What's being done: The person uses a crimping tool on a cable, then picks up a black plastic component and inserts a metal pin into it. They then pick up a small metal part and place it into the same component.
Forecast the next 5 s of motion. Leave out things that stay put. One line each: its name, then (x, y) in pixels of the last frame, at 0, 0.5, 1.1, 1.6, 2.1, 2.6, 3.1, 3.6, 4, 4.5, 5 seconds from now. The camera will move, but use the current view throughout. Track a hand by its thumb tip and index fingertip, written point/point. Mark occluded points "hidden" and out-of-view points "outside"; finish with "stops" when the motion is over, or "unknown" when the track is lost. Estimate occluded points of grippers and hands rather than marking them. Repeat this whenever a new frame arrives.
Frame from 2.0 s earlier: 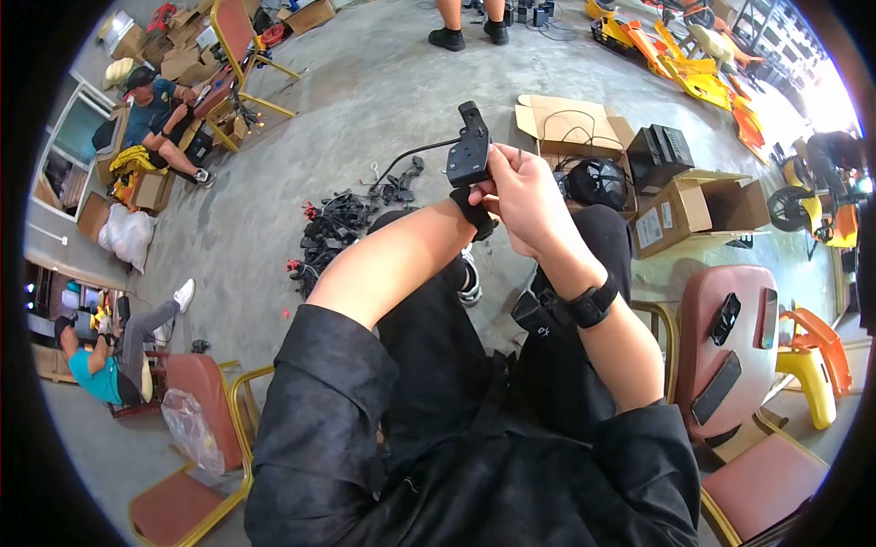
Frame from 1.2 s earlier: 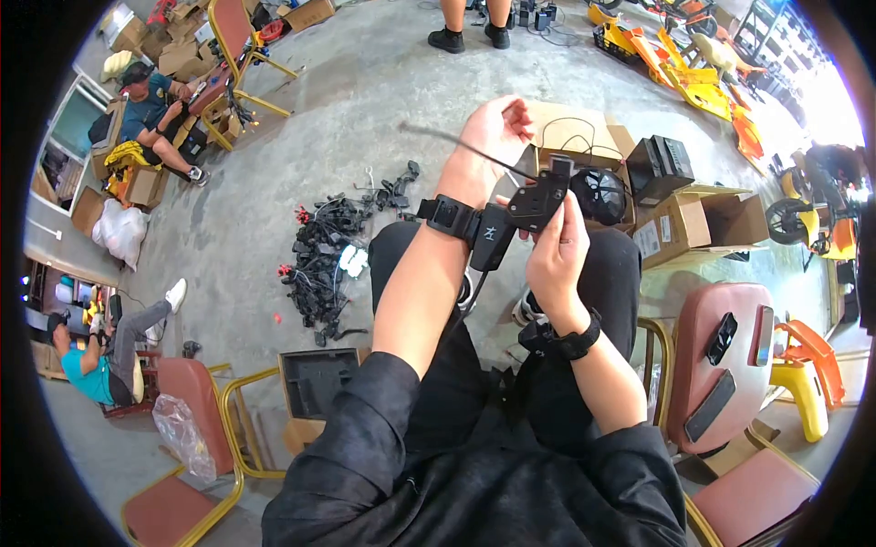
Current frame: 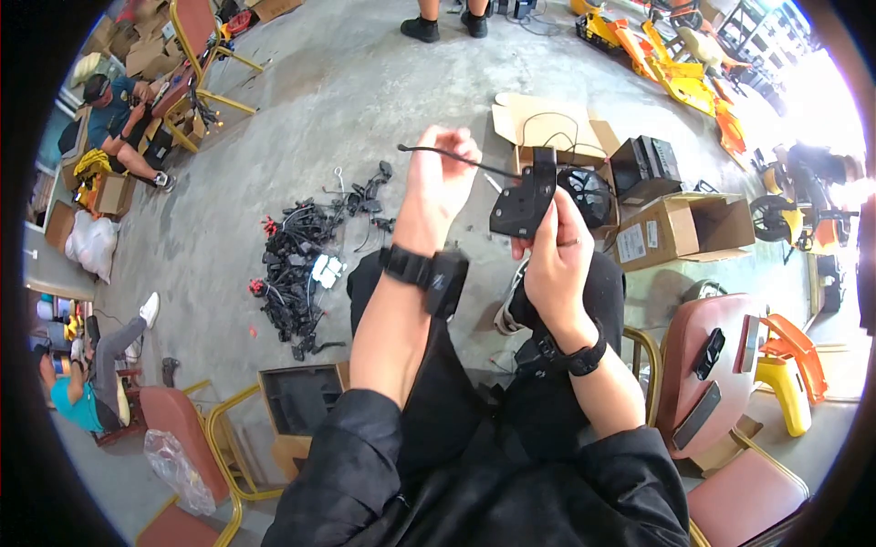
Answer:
black plastic brake lever housing with cable: (526, 201) (488, 157) (480, 162) (480, 169) (479, 171) (471, 170) (457, 162) (467, 156) (471, 161) (559, 107) (555, 110)
silver hex key: (494, 185) hidden hidden (532, 192) (530, 189) (490, 152) (478, 158) (488, 161) (514, 140) (606, 177) (599, 156)
dark metal pin: hidden hidden hidden hidden hidden hidden hidden (461, 196) (458, 188) (453, 179) hidden
left hand: (451, 130)/(457, 137) (460, 162)/(475, 163) (469, 164)/(492, 152) (470, 160)/(485, 161) (472, 165)/(486, 156) (474, 163)/(498, 151) (461, 155)/(481, 139) (459, 153)/(480, 138) (464, 156)/(497, 136) (448, 146)/(467, 125) (398, 161)/(400, 145)
right hand: (541, 202)/(525, 190) (502, 184)/(504, 150) (498, 187)/(494, 148) (494, 187)/(495, 156) (499, 177)/(498, 161) (489, 180)/(490, 165) (478, 191)/(476, 172) (482, 207)/(471, 180) (476, 188)/(492, 142) (553, 139)/(569, 123) (554, 130)/(562, 123)

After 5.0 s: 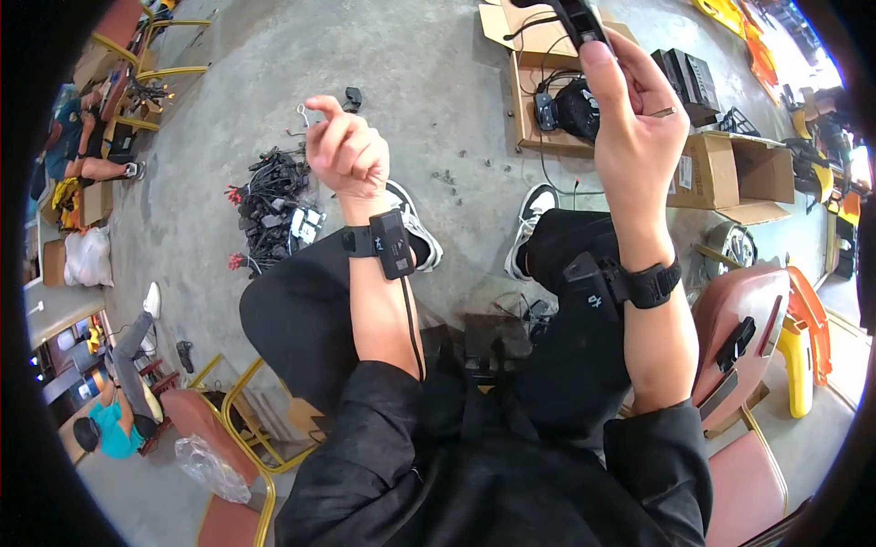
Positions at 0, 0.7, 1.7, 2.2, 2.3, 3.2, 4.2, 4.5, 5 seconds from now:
black plastic brake lever housing with cable: (576, 16) (560, 53) (550, 61) (548, 66) (546, 63) (505, 73) (426, 223) (429, 223) (419, 237)
silver hex key: (661, 112) (637, 102) (630, 99) (625, 96) (623, 92) (467, 131) hidden hidden hidden
small metal coil spring: hidden hidden hidden hidden hidden (395, 10) (392, 236) (389, 235) (379, 216)
left hand: (321, 125)/(313, 106) (426, 171)/(429, 173) (399, 137)/(401, 139) (444, 161)/(434, 162) (451, 170)/(439, 168) (389, 29)/(391, 12) (399, 273)/(387, 205) (397, 278)/(391, 199) (378, 247)/(365, 193)
right hand: (578, 56)/(590, 41) (583, 76)/(595, 57) (576, 81)/(592, 61) (565, 84)/(586, 66) (562, 81)/(583, 63) (499, 89)/(504, 92) (385, 312)/(450, 224) (386, 306)/(454, 230) (389, 306)/(461, 237)

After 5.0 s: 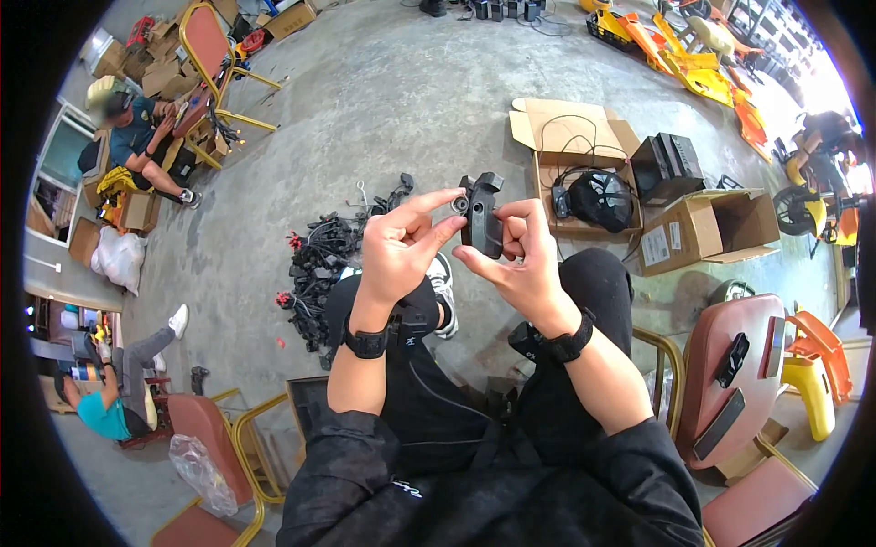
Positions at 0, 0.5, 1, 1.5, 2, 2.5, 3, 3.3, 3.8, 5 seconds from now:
black plastic brake lever housing with cable: (480, 216) (481, 217) (480, 219) (467, 227) (495, 218) (484, 223) (492, 220) (494, 215) (492, 216) (499, 221)
silver hex key: hidden hidden hidden hidden (466, 244) hidden hidden hidden (499, 184) hidden
small metal coil spring: (461, 205) (456, 209) (456, 212) (447, 200) (441, 186) (462, 198) (472, 200) (470, 202) (468, 204) hidden
left hand: (457, 223)/(456, 192) (457, 227)/(452, 198) (449, 229)/(452, 201) (450, 219)/(451, 191) (423, 191)/(456, 184) (462, 216)/(464, 187) (473, 215)/(474, 188) (466, 213)/(466, 204) (466, 212)/(465, 206) (474, 223)/(478, 198)
right hand: (460, 254)/(501, 221) (463, 251)/(497, 223) (464, 249)/(500, 220) (479, 226)/(490, 210) (503, 227)/(485, 219) (466, 251)/(483, 219) (470, 240)/(498, 208) (475, 239)/(504, 201) stops

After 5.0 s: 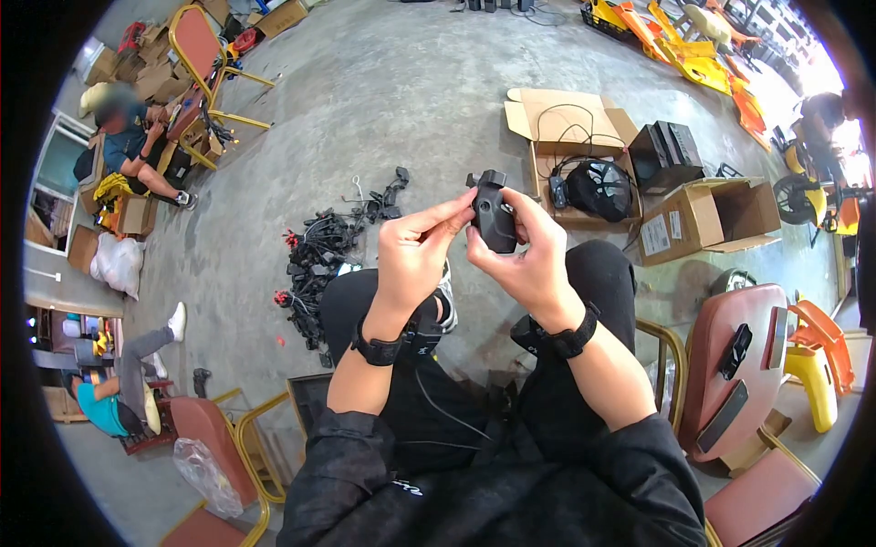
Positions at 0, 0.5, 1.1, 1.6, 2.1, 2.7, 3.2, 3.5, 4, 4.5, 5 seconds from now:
black plastic brake lever housing with cable: (493, 213) (490, 208) (498, 202) (493, 203) (500, 199) (498, 193) (492, 190) (488, 192) (479, 200) (491, 196) (499, 190)
silver hex key: hidden hidden hidden hidden (513, 171) hidden hidden hidden (532, 179) (525, 163) (516, 146)
dark metal pin: hidden hidden hidden (457, 218) (450, 201) (441, 180) hidden hidden hidden (444, 192) hidden
left hand: (467, 216)/(470, 190) (461, 208)/(468, 188) (429, 195)/(446, 199) (449, 217)/(460, 198) (440, 182)/(455, 171) (439, 186)/(455, 176) (463, 180)/(478, 178) (467, 182)/(479, 185) (468, 191)/(457, 200) (442, 187)/(460, 181) (458, 184)/(474, 179)
right hand: (474, 236)/(497, 193) (472, 232)/(499, 190) (486, 223)/(508, 193) (478, 224)/(498, 197) (486, 219)/(507, 192) (485, 212)/(506, 187) (480, 210)/(505, 175) (477, 220)/(500, 174) (473, 223)/(490, 184) (480, 200)/(494, 197) (515, 179)/(496, 180)

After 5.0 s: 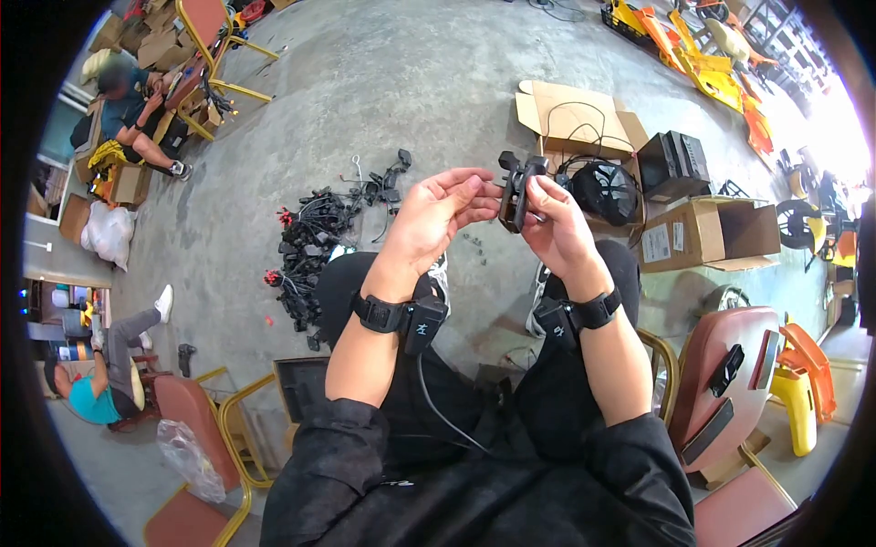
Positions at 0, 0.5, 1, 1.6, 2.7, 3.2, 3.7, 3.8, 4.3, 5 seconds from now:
black plastic brake lever housing with cable: (519, 190) (509, 195) (503, 197) (502, 196) (504, 205) (509, 204) (504, 212) stops
silver hex key: (542, 146) (491, 182) (492, 179) (492, 175) (495, 164) (499, 165) (488, 170) (488, 170) (480, 178) (479, 178)
dark metal pin: hidden hidden hidden (471, 176) (478, 193) hidden hidden hidden hidden hidden
left hand: (476, 180)/(493, 175) (473, 183)/(492, 170) (468, 174)/(482, 167) (471, 185)/(485, 171) (478, 198)/(486, 188) (472, 189)/(488, 178) (478, 200)/(501, 185) (480, 204)/(503, 188) (480, 208)/(497, 197) (477, 204)/(486, 198)
right hand: (538, 180)/(517, 180) (522, 198)/(512, 181) (511, 202)/(507, 188) (499, 210)/(508, 184) (518, 227)/(513, 193) (517, 220)/(518, 191) (505, 229)/(511, 197) stops

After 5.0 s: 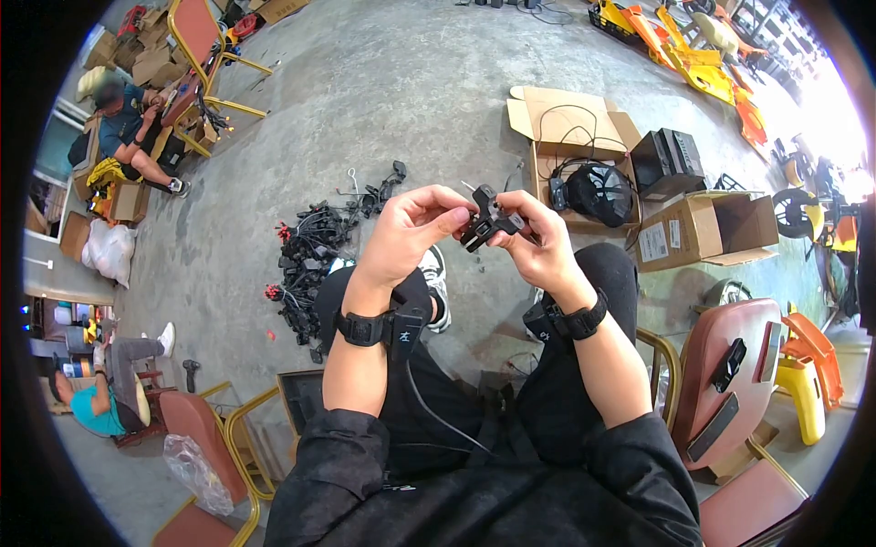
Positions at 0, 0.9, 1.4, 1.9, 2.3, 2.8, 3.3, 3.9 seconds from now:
left hand: (465, 214)/(474, 208) (465, 215)/(472, 206) (467, 218)/(475, 204) (468, 213)/(470, 195) (465, 208)/(470, 195) (464, 207)/(468, 195) (467, 221)/(465, 201) (456, 199)/(460, 202)
right hand: (493, 238)/(494, 208) (499, 224)/(486, 214) (498, 216)/(483, 212) (500, 211)/(483, 210) (498, 216)/(483, 209) (490, 219)/(483, 206) (493, 212)/(480, 210) (496, 215)/(482, 209)

